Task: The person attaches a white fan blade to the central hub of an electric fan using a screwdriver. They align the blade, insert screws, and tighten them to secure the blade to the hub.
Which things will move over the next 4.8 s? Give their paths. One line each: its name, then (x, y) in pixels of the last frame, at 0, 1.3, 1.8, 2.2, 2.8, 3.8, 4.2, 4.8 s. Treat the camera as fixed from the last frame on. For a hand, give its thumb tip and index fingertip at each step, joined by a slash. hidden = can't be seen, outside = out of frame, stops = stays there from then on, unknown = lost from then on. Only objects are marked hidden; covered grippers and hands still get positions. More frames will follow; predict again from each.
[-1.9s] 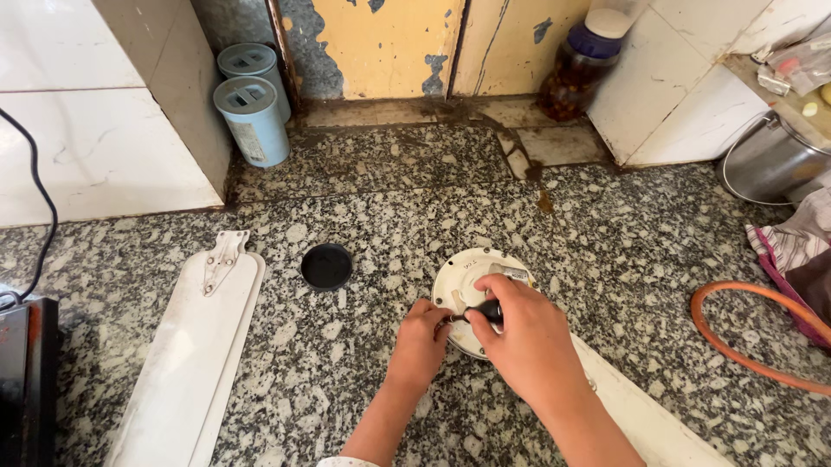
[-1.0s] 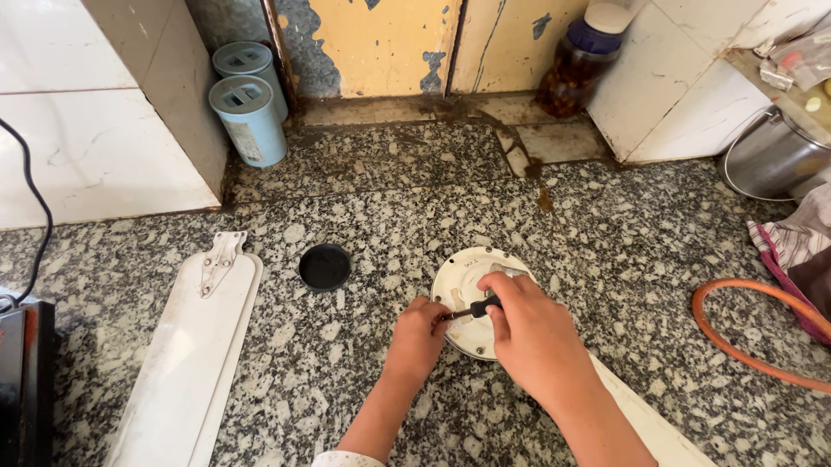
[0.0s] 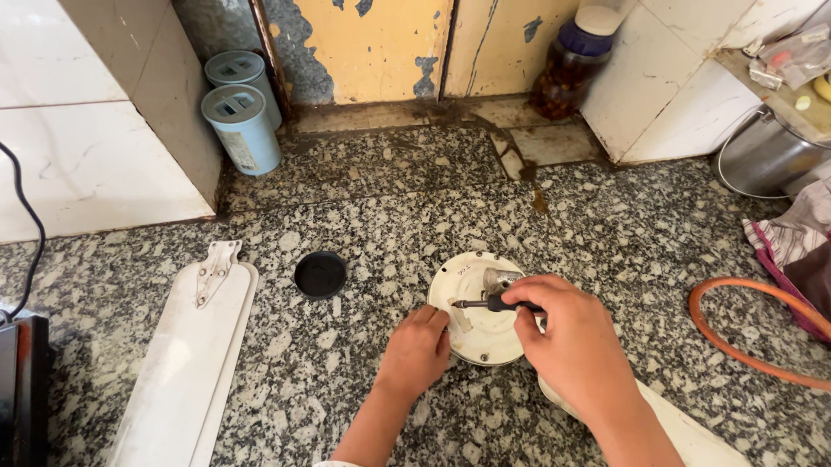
black-handled screwdriver: (495, 302) (497, 312) (489, 275) (491, 298) (479, 320) (464, 316) (455, 308) (445, 306)
left hand: (444, 335)/(444, 325) (441, 334)/(438, 329) (328, 272)/(321, 270) (428, 319)/(416, 288) (459, 353)/(423, 295) stops
right hand: (515, 314)/(506, 297) (510, 313)/(506, 297) (547, 284)/(529, 283) (511, 299)/(485, 302) (484, 327)/(478, 321) (471, 323)/(469, 318) (463, 315)/(471, 314) (457, 313)/(478, 308)

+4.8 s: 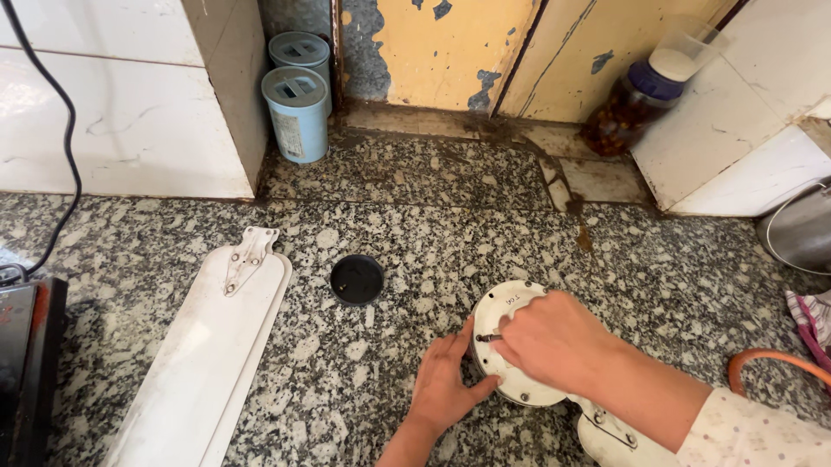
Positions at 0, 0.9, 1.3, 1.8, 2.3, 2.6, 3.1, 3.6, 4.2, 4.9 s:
black-handled screwdriver: (493, 337) (506, 334) (506, 333) (505, 334) (508, 330) (509, 328) (495, 335) stops
right hand: (507, 347)/(530, 345) (520, 344)/(536, 329) (515, 346)/(537, 327) (502, 346)/(521, 319) (514, 343)/(518, 301) (506, 339)/(516, 302) (505, 334)/(533, 328) (513, 332)/(532, 324) (503, 326)/(532, 329) (508, 334)/(508, 313)

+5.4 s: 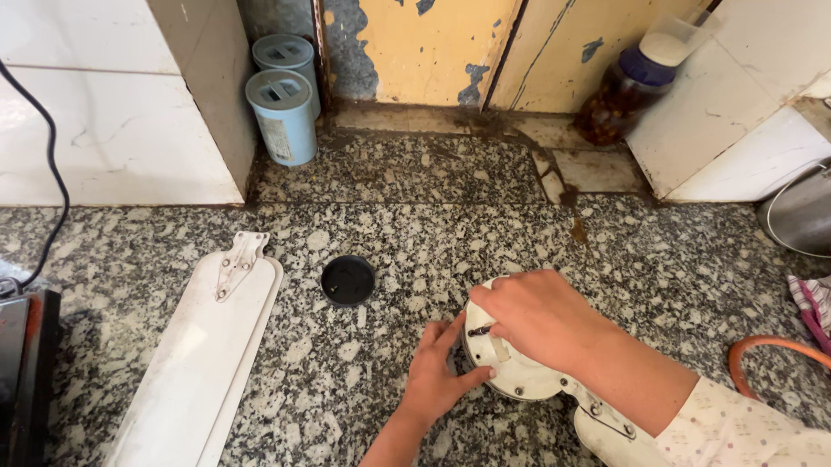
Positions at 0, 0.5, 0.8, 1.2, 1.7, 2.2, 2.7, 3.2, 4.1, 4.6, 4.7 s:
black-handled screwdriver: (486, 330) (494, 322) (515, 314) (517, 315) (520, 312) (516, 319) (523, 331) (524, 317) (546, 298) (467, 328) (464, 329)
small metal screw: (470, 333) hidden hidden hidden hidden hidden hidden (475, 334) (456, 316) (415, 300) (407, 297)
left hand: (492, 374)/(462, 312) (489, 329)/(499, 316) (494, 325)/(495, 313) (489, 328)/(496, 316) (489, 330)/(494, 317) (493, 333)/(494, 322) (495, 338)/(496, 325) (481, 348)/(485, 308) (453, 315)/(456, 306) (355, 283)/(348, 278) (348, 280)/(342, 275)
right hand: (495, 334)/(489, 305) (476, 299)/(489, 272) (512, 304)/(521, 294) (521, 300)/(512, 295) (522, 310)/(516, 283) (520, 309)/(530, 303) (503, 314)/(517, 277) (535, 321)/(523, 300) (570, 314)/(569, 284) (521, 339)/(511, 334) (514, 343)/(503, 340)

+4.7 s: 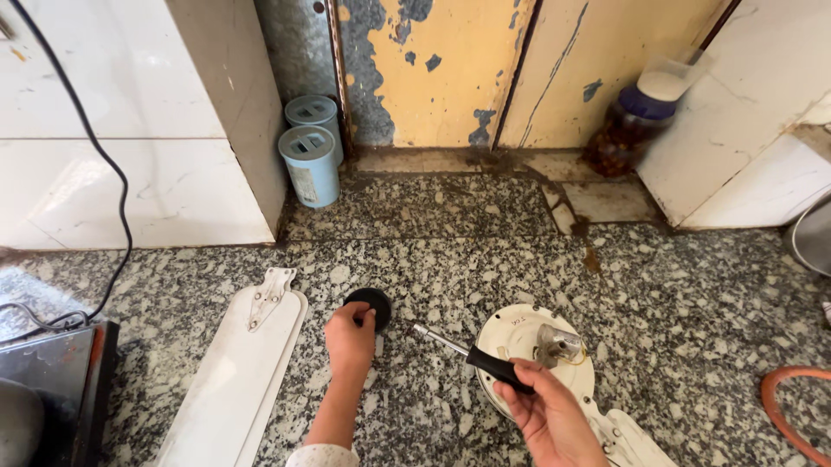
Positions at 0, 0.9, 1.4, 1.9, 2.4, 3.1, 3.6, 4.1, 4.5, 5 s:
black-handled screwdriver: (474, 355) (438, 410) (431, 377) (417, 375) (410, 369) (426, 328) stops
white fan blade: (225, 385) (225, 385) (246, 382) (250, 380) (324, 370) (365, 392) (371, 387) stops
small metal screw: (424, 327) (361, 304) stops
left hand: (370, 311)/(365, 306) (411, 397)/(389, 375) (313, 369)/(240, 322) (308, 362)/(238, 309) (368, 393)/(334, 303) (411, 439)/(427, 342) (411, 438)/(430, 341) (409, 433)/(428, 339) stops
right hand: (524, 371)/(515, 368) (441, 434)/(429, 423) (410, 388)/(417, 378) (407, 398)/(417, 385) (396, 397)/(413, 373) (519, 402)/(517, 389) (510, 398)/(508, 380) (506, 405)/(501, 381) stops

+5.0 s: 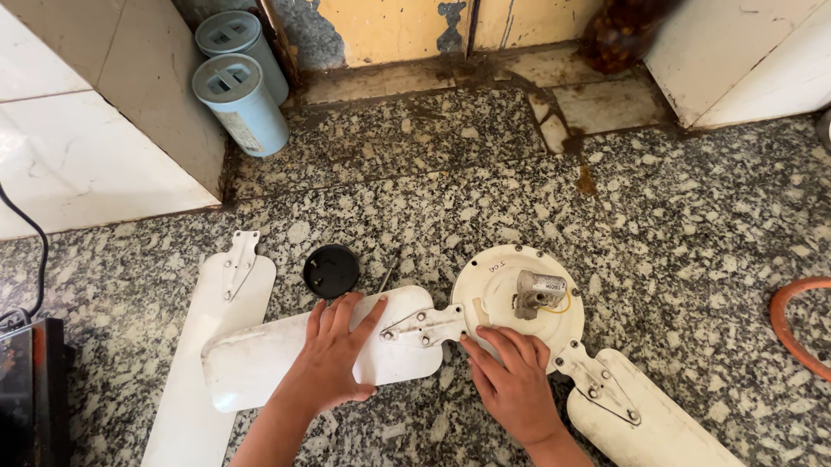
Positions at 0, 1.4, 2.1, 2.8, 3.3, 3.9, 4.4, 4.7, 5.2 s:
black-handled screwdriver: (384, 283) (392, 238) (472, 315) (483, 316) (498, 331) (516, 334) (522, 324) (520, 318) (496, 312)
small metal screw: (318, 282) (318, 282) (318, 282) (397, 319) (464, 351) (481, 347) (488, 337) (485, 335) (468, 335)
left hand: (370, 398)/(385, 297) (394, 241)/(389, 233) (433, 293)/(434, 255) (313, 281)/(312, 278) (460, 338)/(461, 335) (431, 375)/(428, 352) (384, 409)/(386, 290) (381, 398)/(386, 289) (380, 397)/(386, 291)
right hand: (473, 365)/(466, 341) (474, 366)/(470, 346) (474, 335)/(473, 295) (476, 328)/(478, 297) (472, 350)/(474, 326) (486, 352)/(484, 344) (493, 343)/(492, 336) (491, 339)/(491, 335) (476, 339)/(474, 333)

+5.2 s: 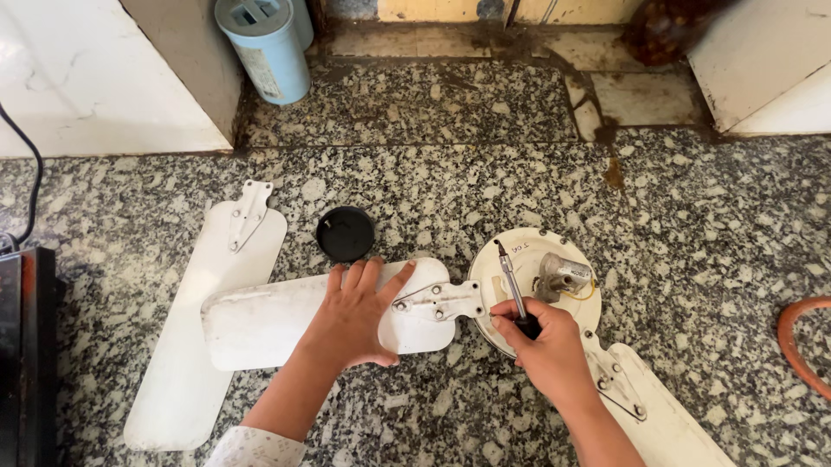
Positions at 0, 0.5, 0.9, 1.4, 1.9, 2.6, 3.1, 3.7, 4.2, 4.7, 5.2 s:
black-handled screwdriver: (517, 296) (511, 295) (508, 294) (493, 289) (486, 284) (485, 281) (488, 277) (486, 290) (478, 295) (481, 285) (478, 283)
small metal screw: (491, 315) (485, 311) (483, 311) (479, 309) stops
right hand: (497, 321)/(494, 314) (495, 322)/(493, 313) (495, 321)/(493, 311) (489, 314)/(489, 308) (484, 306)/(486, 305) (483, 303)/(487, 303) (487, 299)/(498, 295) (487, 307)/(490, 299) (481, 315)/(489, 309) (475, 306)/(482, 304) (475, 305)/(487, 301)

